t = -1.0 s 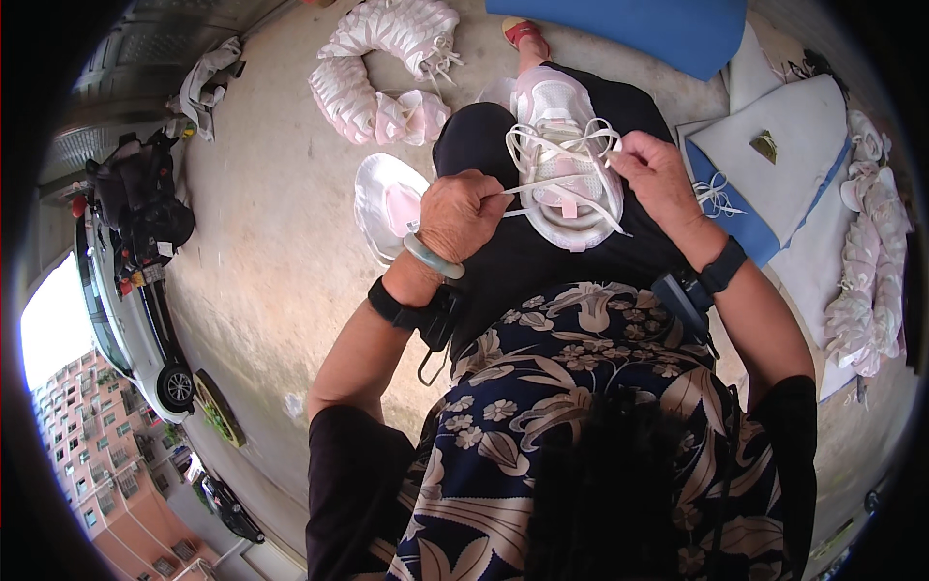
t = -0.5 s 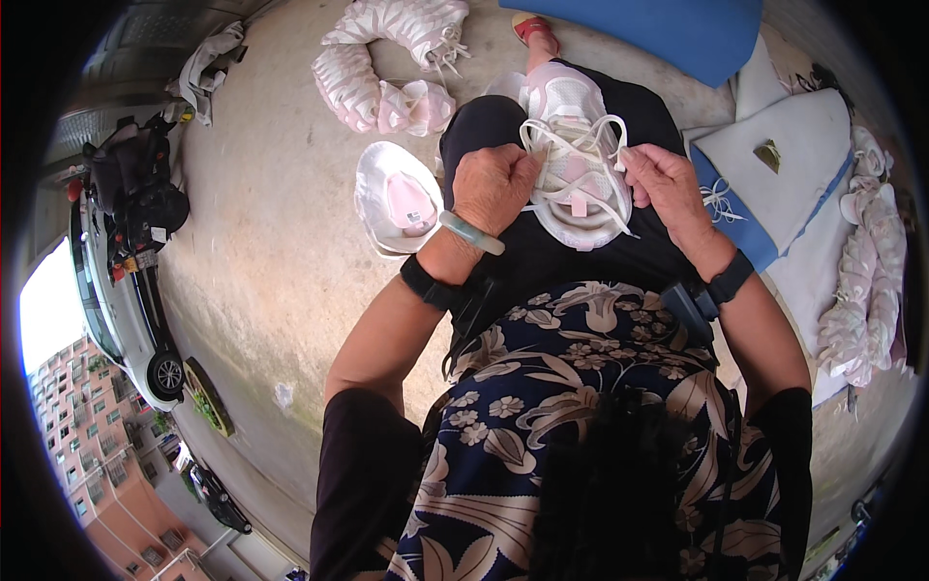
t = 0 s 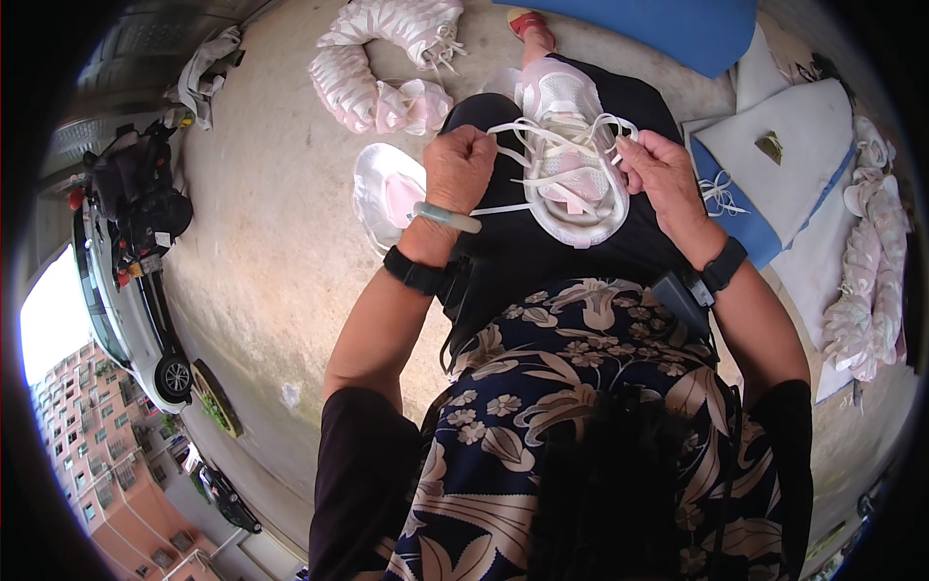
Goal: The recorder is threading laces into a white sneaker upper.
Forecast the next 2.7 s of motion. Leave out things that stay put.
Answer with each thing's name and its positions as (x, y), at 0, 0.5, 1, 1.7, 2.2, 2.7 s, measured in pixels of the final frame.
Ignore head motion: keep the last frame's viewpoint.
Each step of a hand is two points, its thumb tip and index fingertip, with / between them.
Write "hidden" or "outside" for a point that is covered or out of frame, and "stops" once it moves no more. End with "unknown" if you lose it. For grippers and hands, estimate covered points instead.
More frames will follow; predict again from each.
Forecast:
white shoelace: (560, 148) (560, 151) (573, 151) (585, 150) (575, 142) (557, 128)
unlaced white and pink sneaker upper: (392, 196) (392, 196) (387, 193) (392, 193) (359, 165) (401, 155)
left hand: (489, 138)/(487, 152) (382, 232)/(366, 235) (380, 221)/(363, 216) (394, 215)/(386, 196) (346, 156)/(344, 161) (388, 112)/(383, 130)
right hand: (619, 140)/(625, 163) (610, 196)/(617, 157) (620, 185)/(625, 153) (626, 183)/(628, 146) (620, 153)/(628, 134) (597, 142)/(605, 131)

